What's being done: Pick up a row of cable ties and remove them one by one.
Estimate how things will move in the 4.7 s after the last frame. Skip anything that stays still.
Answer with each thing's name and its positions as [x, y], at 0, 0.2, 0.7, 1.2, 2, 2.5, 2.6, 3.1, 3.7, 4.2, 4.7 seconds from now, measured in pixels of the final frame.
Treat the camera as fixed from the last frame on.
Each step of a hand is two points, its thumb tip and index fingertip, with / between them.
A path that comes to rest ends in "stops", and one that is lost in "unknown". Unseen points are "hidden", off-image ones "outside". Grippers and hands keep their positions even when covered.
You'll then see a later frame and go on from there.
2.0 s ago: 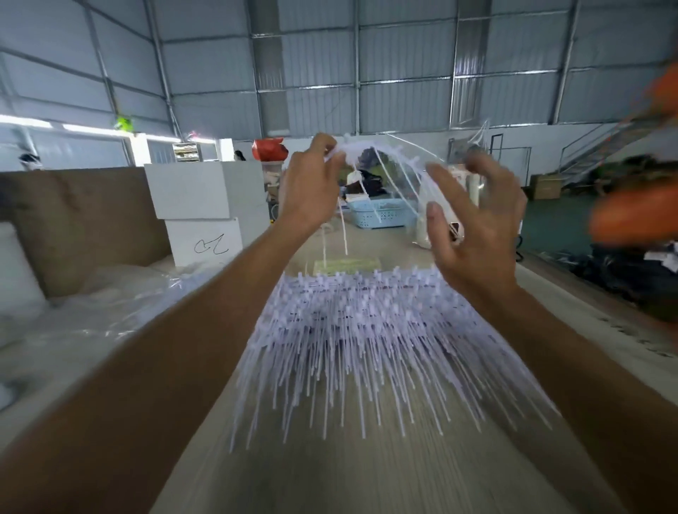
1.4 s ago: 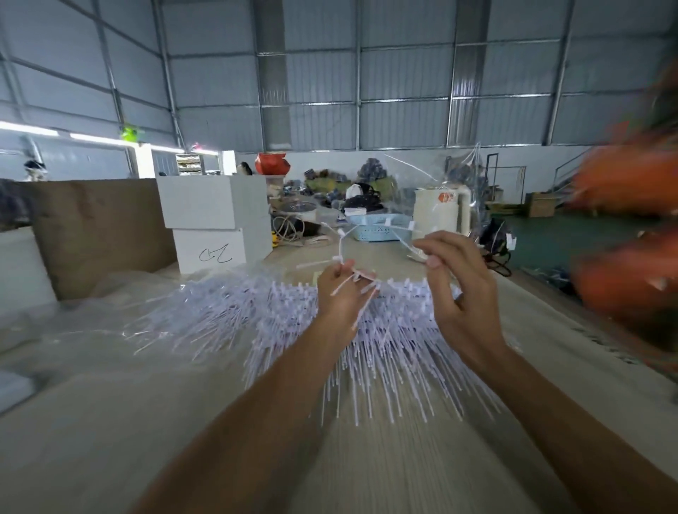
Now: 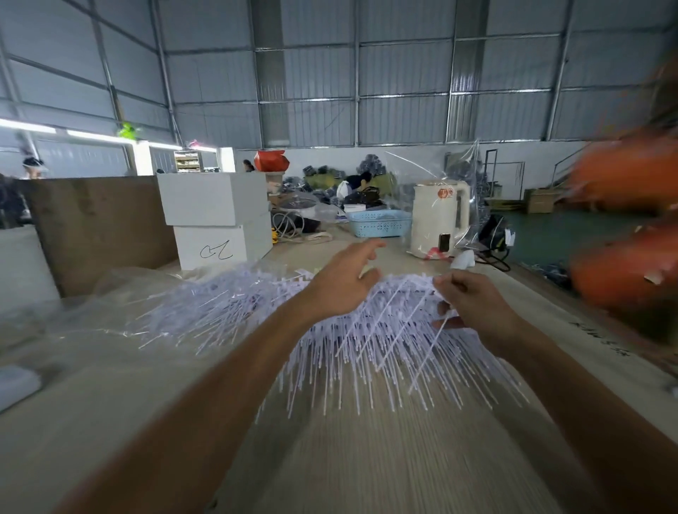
row of white cable ties: [387, 291] [391, 286] [386, 231] [334, 360] [298, 356] [306, 369] [304, 367] [288, 368] [292, 366] [298, 372] [298, 381]
bunch of loose white cable ties: hidden hidden hidden hidden hidden hidden hidden [421, 303] [433, 384] [424, 340] [404, 330]
left hand: [378, 268]/[385, 239] [395, 293]/[396, 263] [412, 236]/[418, 216] [379, 336]/[341, 347] [374, 313]/[373, 321] [363, 321]/[360, 348] [363, 322]/[359, 350] [372, 334]/[367, 358] [362, 312]/[365, 319] [366, 331]/[371, 343] [362, 335]/[366, 354]
right hand: [433, 279]/[436, 297] [448, 268]/[445, 278] [444, 279]/[440, 287] [404, 332]/[407, 346] [389, 322]/[386, 328] [381, 338]/[387, 345] [381, 339]/[386, 343] [411, 302]/[414, 310] [377, 331]/[376, 346] [381, 336]/[381, 344] [381, 341]/[379, 339]

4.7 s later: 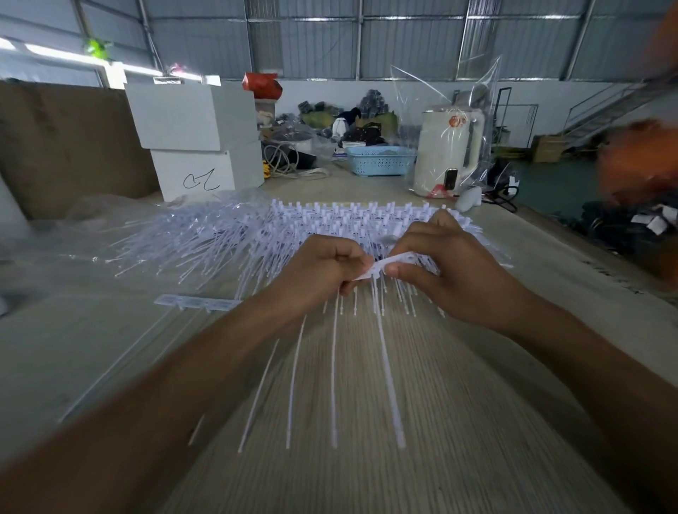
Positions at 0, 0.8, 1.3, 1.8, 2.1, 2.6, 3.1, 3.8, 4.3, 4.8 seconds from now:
row of white cable ties: [291, 307] [273, 310] [272, 310] [275, 310] [276, 313] [287, 309] [291, 307] [288, 308] [289, 312] [300, 307]
bunch of loose white cable ties: [413, 254] [412, 258] [405, 254] [400, 253] [408, 223] [402, 240] [390, 249] [385, 253] [475, 178] [414, 244]
left hand: [364, 262]/[368, 281] [391, 269]/[393, 262] [387, 260]/[381, 263] [382, 261]/[380, 268] [359, 239]/[374, 237] [372, 244]/[367, 241] [364, 264]/[373, 283] [371, 261]/[348, 289] [364, 249]/[354, 281] [378, 257]/[369, 252]
right hand: [386, 265]/[384, 265] [401, 267]/[397, 265] [395, 265]/[398, 242] [399, 262]/[413, 282] [414, 223]/[412, 251] [383, 244]/[388, 266] [384, 264]/[386, 269] [390, 254]/[401, 283] [471, 186]/[462, 219] [387, 238]/[400, 267]

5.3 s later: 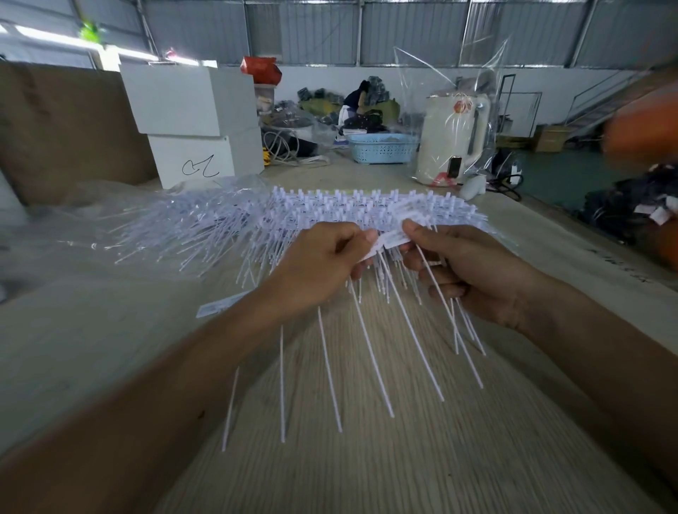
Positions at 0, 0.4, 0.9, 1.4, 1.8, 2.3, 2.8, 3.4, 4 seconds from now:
bunch of loose white cable ties: [422, 228] [423, 229] [408, 227] [452, 194] [424, 209] [424, 219] [413, 226] [412, 246] [420, 251]
left hand: [373, 231]/[366, 264] [375, 229]/[360, 260] [369, 243]/[360, 272] [382, 258]/[371, 288] [378, 257]/[393, 247] [383, 246]/[374, 234] [368, 231]/[351, 262] [375, 251]/[356, 279] [385, 263]/[361, 289]
right hand: [402, 224]/[406, 252] [395, 235]/[403, 259] [390, 245]/[405, 270] [449, 202]/[452, 241] [402, 225]/[405, 253] [386, 251]/[408, 264] [391, 247]/[393, 258] [398, 262]/[429, 286] [424, 258]/[454, 280]

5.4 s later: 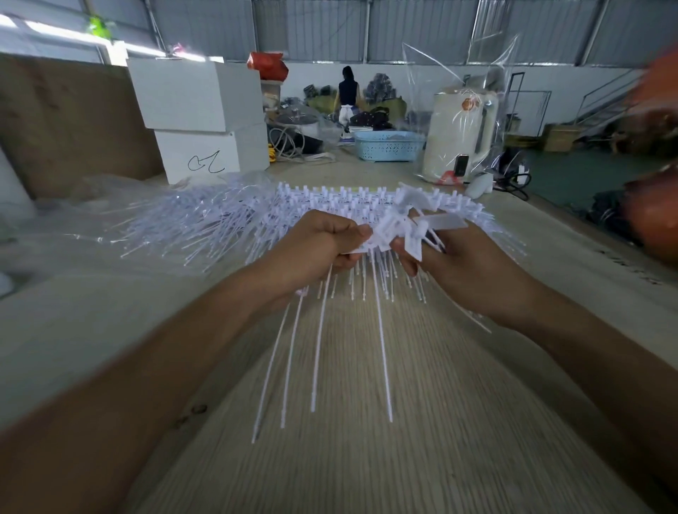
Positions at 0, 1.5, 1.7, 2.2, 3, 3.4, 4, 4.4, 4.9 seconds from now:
row of white cable ties: [334, 281] [350, 294] [358, 283] [367, 271] [368, 267] [347, 279] [374, 274] [383, 271] [380, 266]
bunch of loose white cable ties: [418, 225] [441, 204] [435, 208] [449, 201] [440, 203] [425, 220] [430, 205] [428, 202] [436, 202]
left hand: [367, 232]/[354, 260] [364, 256]/[380, 273] [365, 246]/[386, 249] [379, 235]/[388, 225] [366, 225]/[355, 252] [376, 244]/[357, 264] [367, 248]/[381, 262] [381, 249]/[377, 242] [371, 224]/[357, 261]
right hand: [397, 236]/[416, 268] [420, 221]/[404, 248] [421, 218]/[423, 254] [411, 208]/[410, 242] [404, 221]/[404, 255] [413, 235]/[422, 253] [409, 235]/[405, 255] [396, 230]/[398, 260] [407, 223]/[402, 248]

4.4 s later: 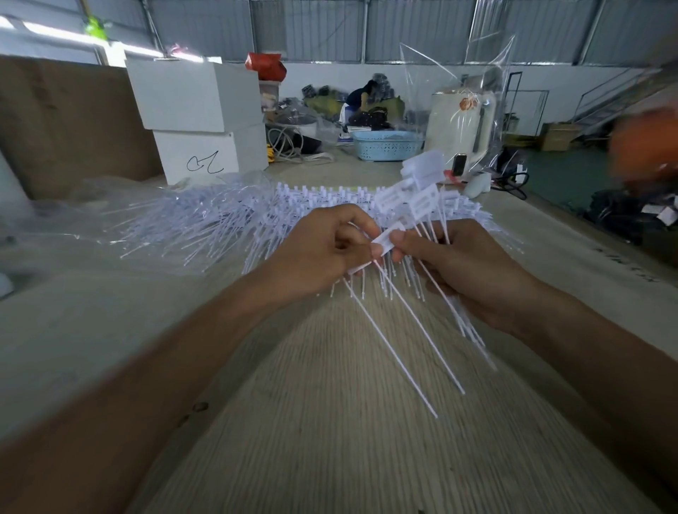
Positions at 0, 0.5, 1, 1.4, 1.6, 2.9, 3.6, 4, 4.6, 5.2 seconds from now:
row of white cable ties: [381, 270] [379, 265] [349, 280] [334, 289] [353, 287] [388, 242] [356, 328] [392, 248] hidden hidden
bunch of loose white cable ties: [426, 201] [433, 201] [418, 211] [409, 216] [480, 177] [461, 195] [463, 185] [444, 204] [441, 195] [490, 197]
left hand: [379, 249]/[375, 241] [369, 224]/[356, 260] [379, 249]/[348, 270] [369, 267]/[335, 274] [371, 253]/[365, 280] [373, 234]/[391, 251] [378, 280]/[373, 306] [386, 231]/[380, 228] [367, 180]/[369, 182] [439, 284]/[420, 277]
right hand: [394, 229]/[396, 258] [405, 222]/[400, 247] [405, 227]/[423, 267] [407, 228]/[426, 259] [455, 191]/[446, 222] [410, 219]/[413, 234] [432, 210]/[434, 226] [411, 215]/[408, 256] [392, 221]/[396, 232] [456, 180]/[418, 189]

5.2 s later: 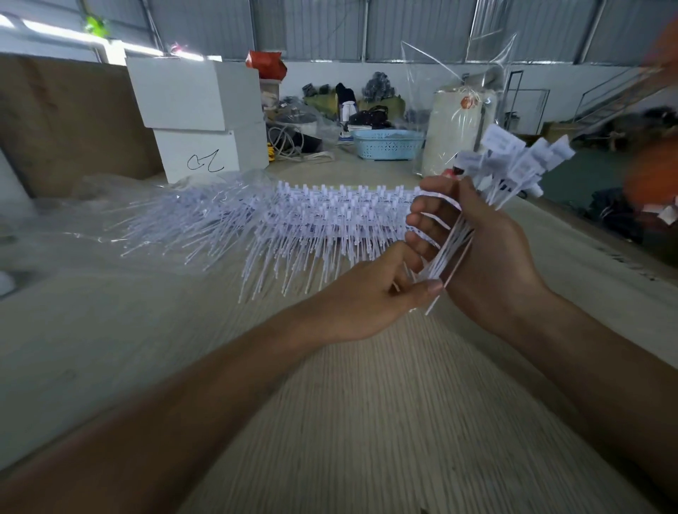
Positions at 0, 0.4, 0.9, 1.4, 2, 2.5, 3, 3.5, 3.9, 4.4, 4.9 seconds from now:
bunch of loose white cable ties: [493, 196] [461, 199] [436, 197] [162, 158] [107, 167] [163, 218] [169, 193] hidden hidden hidden hidden
clear plastic bag of cable ties: [174, 216] [174, 216] [174, 216] [174, 216] [151, 217] [126, 210] [149, 199] [160, 200] [117, 206] [152, 216] [166, 221]
left hand: [441, 283]/[422, 276] [437, 279]/[441, 308] [410, 235]/[411, 262] [151, 181]/[165, 203] [101, 193]/[115, 217] [133, 235]/[136, 238] [151, 201]/[146, 203] [164, 201]/[158, 197] [216, 200]/[235, 206] [246, 208]/[242, 209] [323, 229]/[316, 207]
right hand: [458, 179]/[419, 188] [435, 186]/[386, 215] [408, 204]/[365, 224] [339, 246]/[325, 242] [192, 191]/[197, 180] [193, 141]/[184, 140] [183, 136]/[154, 103] [176, 151]/[161, 146] [344, 217]/[343, 204] [350, 240]/[346, 220] [365, 213]/[361, 212]

